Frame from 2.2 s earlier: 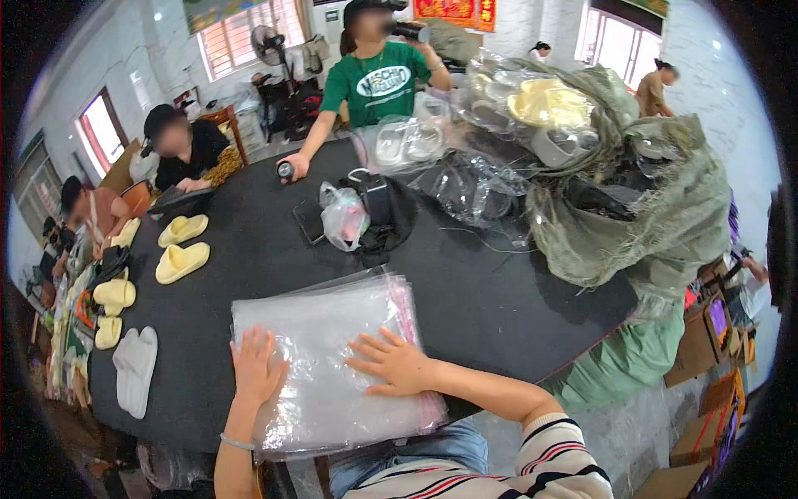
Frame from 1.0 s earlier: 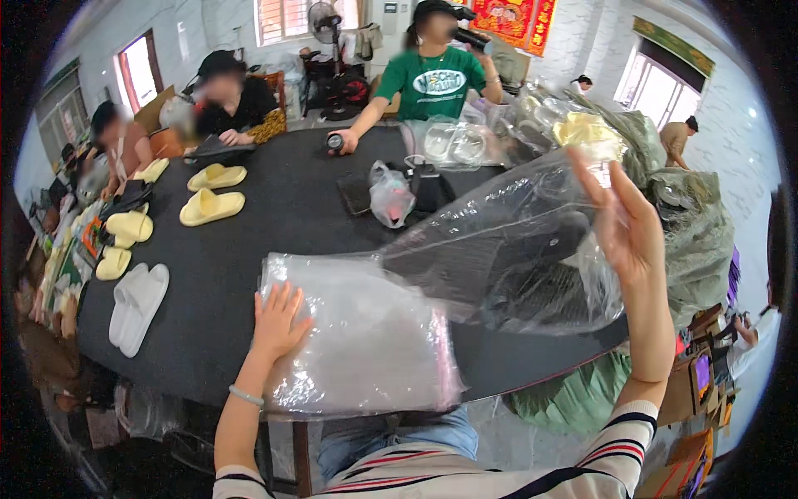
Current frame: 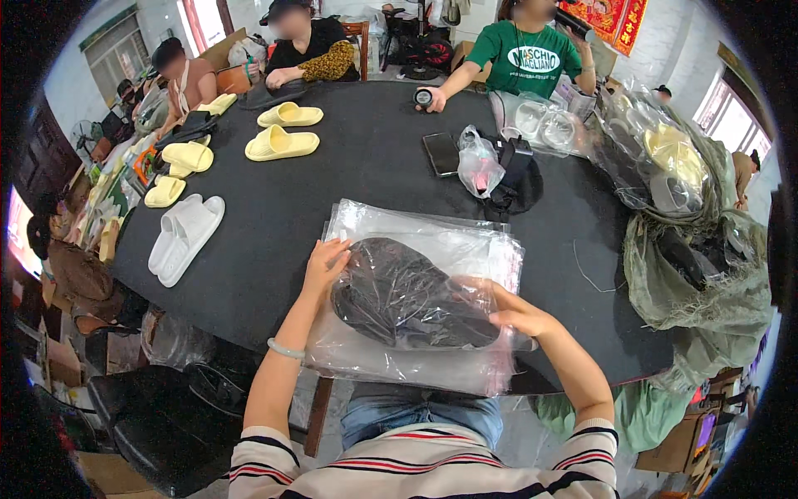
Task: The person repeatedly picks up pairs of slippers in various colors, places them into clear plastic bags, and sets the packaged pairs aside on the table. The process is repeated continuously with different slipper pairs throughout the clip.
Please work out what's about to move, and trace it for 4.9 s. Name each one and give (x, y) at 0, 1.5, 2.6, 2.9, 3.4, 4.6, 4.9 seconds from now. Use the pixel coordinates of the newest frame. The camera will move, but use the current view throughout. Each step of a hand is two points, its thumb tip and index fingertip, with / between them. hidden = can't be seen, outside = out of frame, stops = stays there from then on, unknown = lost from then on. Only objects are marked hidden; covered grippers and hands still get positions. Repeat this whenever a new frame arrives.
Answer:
pair of black slippers: (401, 297) (407, 298) (464, 290) (487, 312) (464, 305) (314, 143) (305, 140)
clear plastic bag: (411, 299) (444, 290) (439, 284) (448, 302) (443, 299) (443, 299) (405, 294)
left hand: (346, 255)/(347, 242) (346, 258)/(339, 229) (350, 256)/(351, 227) (351, 262)/(356, 231) (359, 275)/(364, 243) (392, 315)/(382, 280) (380, 303)/(363, 269)
right hand: (493, 318)/(464, 273) (567, 290)/(560, 282) (532, 337)/(525, 311) (551, 339)/(542, 316) (479, 316)/(483, 301) (315, 126)/(321, 87) (388, 238)/(368, 204)

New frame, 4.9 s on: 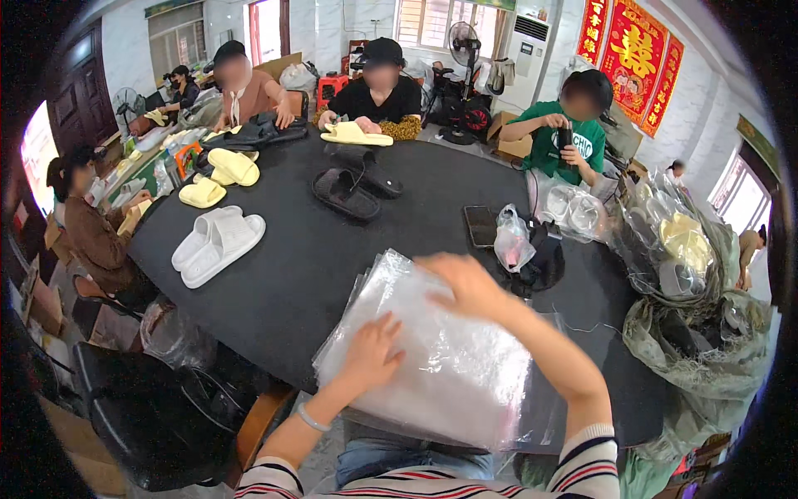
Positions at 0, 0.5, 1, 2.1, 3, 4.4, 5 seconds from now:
clear plastic bag: (430, 349) (447, 354) (464, 356) (464, 356) hidden hidden hidden
pair of black slippers: (690, 335) (690, 335) (690, 335) (688, 320) (448, 385) (440, 360) (551, 378)
clear plastic bag: hidden hidden (694, 340) (691, 325) (455, 391) (440, 360) (438, 357)
left hand: (405, 354)/(395, 320) (371, 321)/(364, 293) (380, 331)/(394, 289) (428, 374)/(434, 340) (376, 304)/(394, 297) (395, 341)/(393, 309) (404, 352)/(393, 314)
right hand: (430, 297)/(419, 263) (487, 386)/(493, 351) (471, 395)/(475, 362) (724, 321)/(723, 318) (552, 356)/(536, 361) (441, 374)/(435, 340) (569, 379)/(572, 360)

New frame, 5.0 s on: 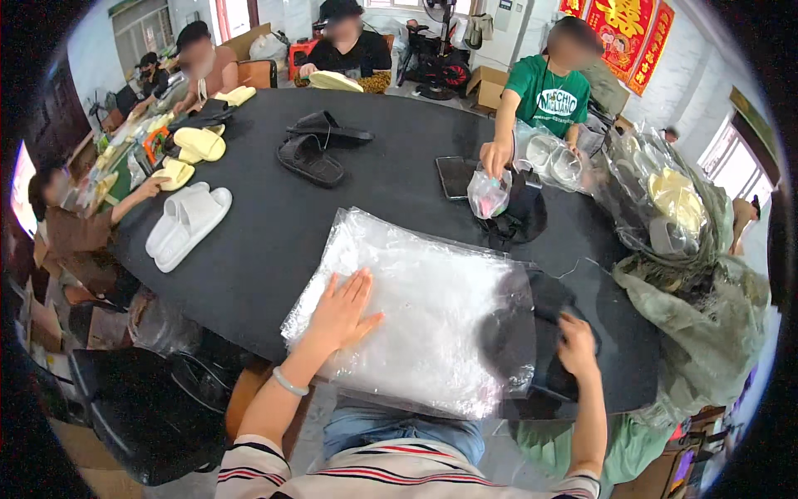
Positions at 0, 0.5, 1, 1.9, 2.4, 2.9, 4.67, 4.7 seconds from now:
pair of black slippers: (539, 339) (421, 321) (272, 146) stops
green woven sack: (698, 318) (698, 318) (698, 318) (698, 318) (700, 333) (685, 338) (710, 354) (710, 354)
pair of white slippers: hidden hidden hidden hidden hidden hidden (590, 180) (565, 180)
clear plastic bag: hidden hidden hidden hidden hidden hidden (608, 189) (586, 189)
left hand: (380, 315)/(366, 276) (386, 309)/(376, 281) (384, 314)/(373, 276) (340, 282)/(348, 249) (353, 299)/(352, 267) (367, 291)/(367, 269) (369, 303)/(370, 277) (367, 304)/(368, 279)
right hand: (558, 341)/(561, 320) (481, 316)/(458, 293) (368, 223)/(351, 182) (572, 328)/(583, 302) (705, 343)/(708, 349) (678, 424)/(680, 423) (727, 148)/(722, 122) (721, 155)/(717, 130)

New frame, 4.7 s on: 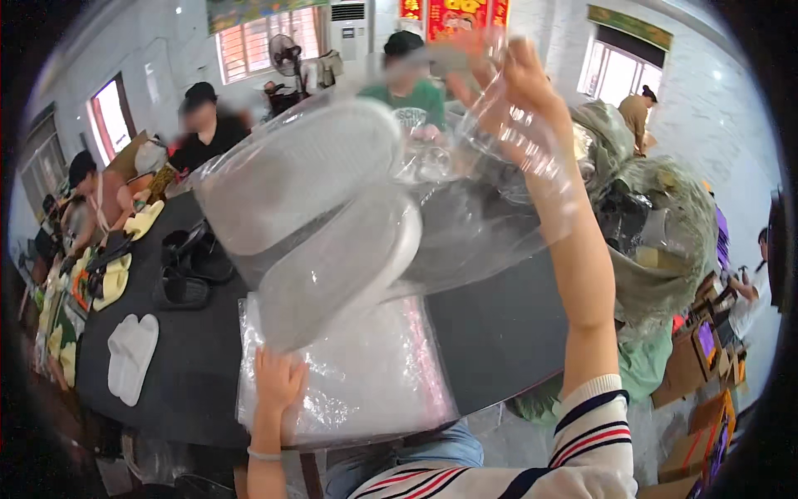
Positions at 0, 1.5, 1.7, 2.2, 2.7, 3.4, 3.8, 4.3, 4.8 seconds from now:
pair of white slippers: (318, 218) (337, 333) (342, 319) (505, 215) (166, 268) (144, 285) stops
clear plastic bag: (380, 200) (352, 337) (353, 326) (355, 350) (334, 355) (339, 351) (348, 349) (340, 361) (341, 358)
left hand: (300, 370)/(291, 348) (284, 356)/(267, 338) (277, 355)/(270, 340) (265, 372)/(257, 360) (268, 372)/(256, 357) (254, 374)/(236, 348) (255, 381)/(235, 352) (259, 414)/(240, 378) (296, 356)/(278, 332)
right hand: (514, 77)/(504, 55) (381, 344)/(386, 313) (388, 334)/(391, 310) (570, 232)/(566, 224) (192, 221)/(208, 223) (372, 299)/(368, 286) (367, 277)/(375, 282) (362, 308)/(364, 299) (361, 410)/(333, 380)

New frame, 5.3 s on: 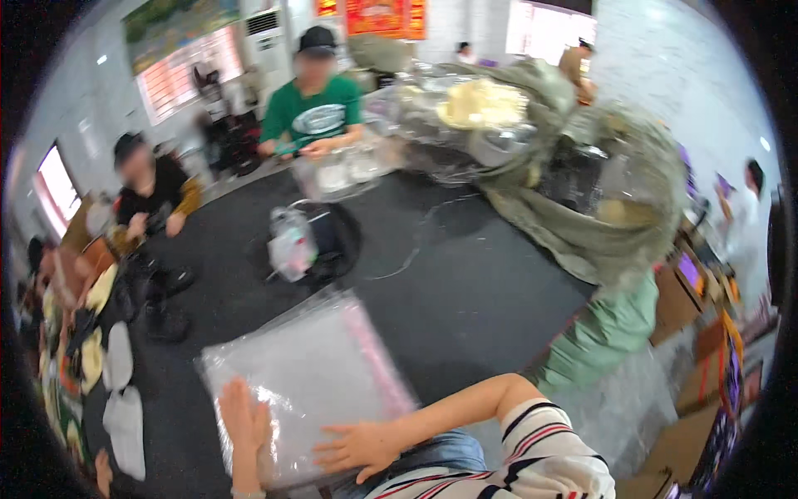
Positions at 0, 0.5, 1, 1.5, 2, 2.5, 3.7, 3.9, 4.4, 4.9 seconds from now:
pair of black slippers: (574, 181) (574, 181) (570, 176) (526, 162) (313, 372) (304, 369) (397, 324) (284, 381) (289, 393) (282, 396)
clear plastic bag: (574, 181) (574, 181) (571, 174) (528, 174) (324, 365) (312, 368) (307, 389) (299, 399) (314, 392) (314, 392)
right hand: (364, 481)/(327, 470) (570, 213)/(596, 196) (583, 197)/(579, 198) (630, 213)/(618, 207) (372, 326)/(366, 299) (314, 377)/(303, 350) (425, 300)/(435, 297) (296, 352)/(316, 343) (306, 364)/(303, 353) (354, 362)/(335, 351)

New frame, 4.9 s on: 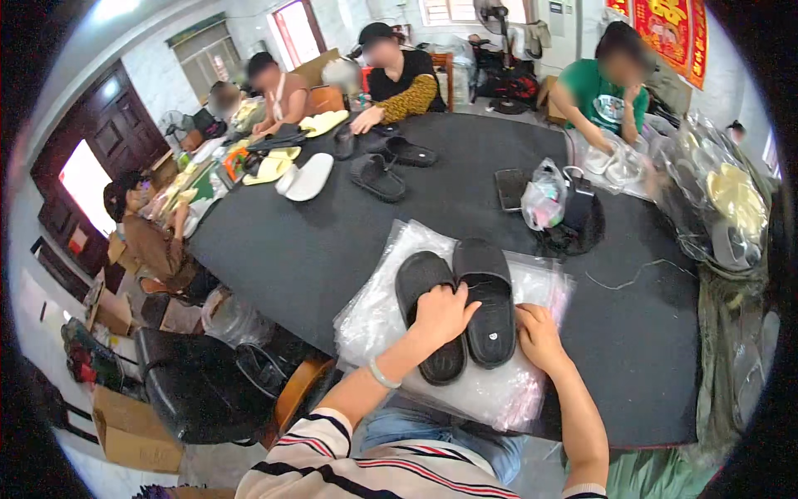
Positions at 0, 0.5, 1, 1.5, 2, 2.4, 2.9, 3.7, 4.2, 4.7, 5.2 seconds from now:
pair of black slippers: (455, 307) (311, 265) (277, 233) stops
pair of white slippers: hidden hidden hidden hidden hidden hidden (529, 277) (453, 324) (454, 316) (446, 327) (461, 328)
clear plastic bag: hidden hidden hidden hidden hidden hidden (544, 289) (462, 324) (465, 322) (464, 336) (465, 329)
left hand: (477, 305)/(468, 284) (309, 269)/(311, 261) (298, 279)/(289, 262) (365, 286)/(370, 260) (394, 312)/(402, 283) (396, 315)/(400, 285) (403, 313)/(407, 287) (377, 296)/(382, 279) (384, 302)/(389, 283) stops

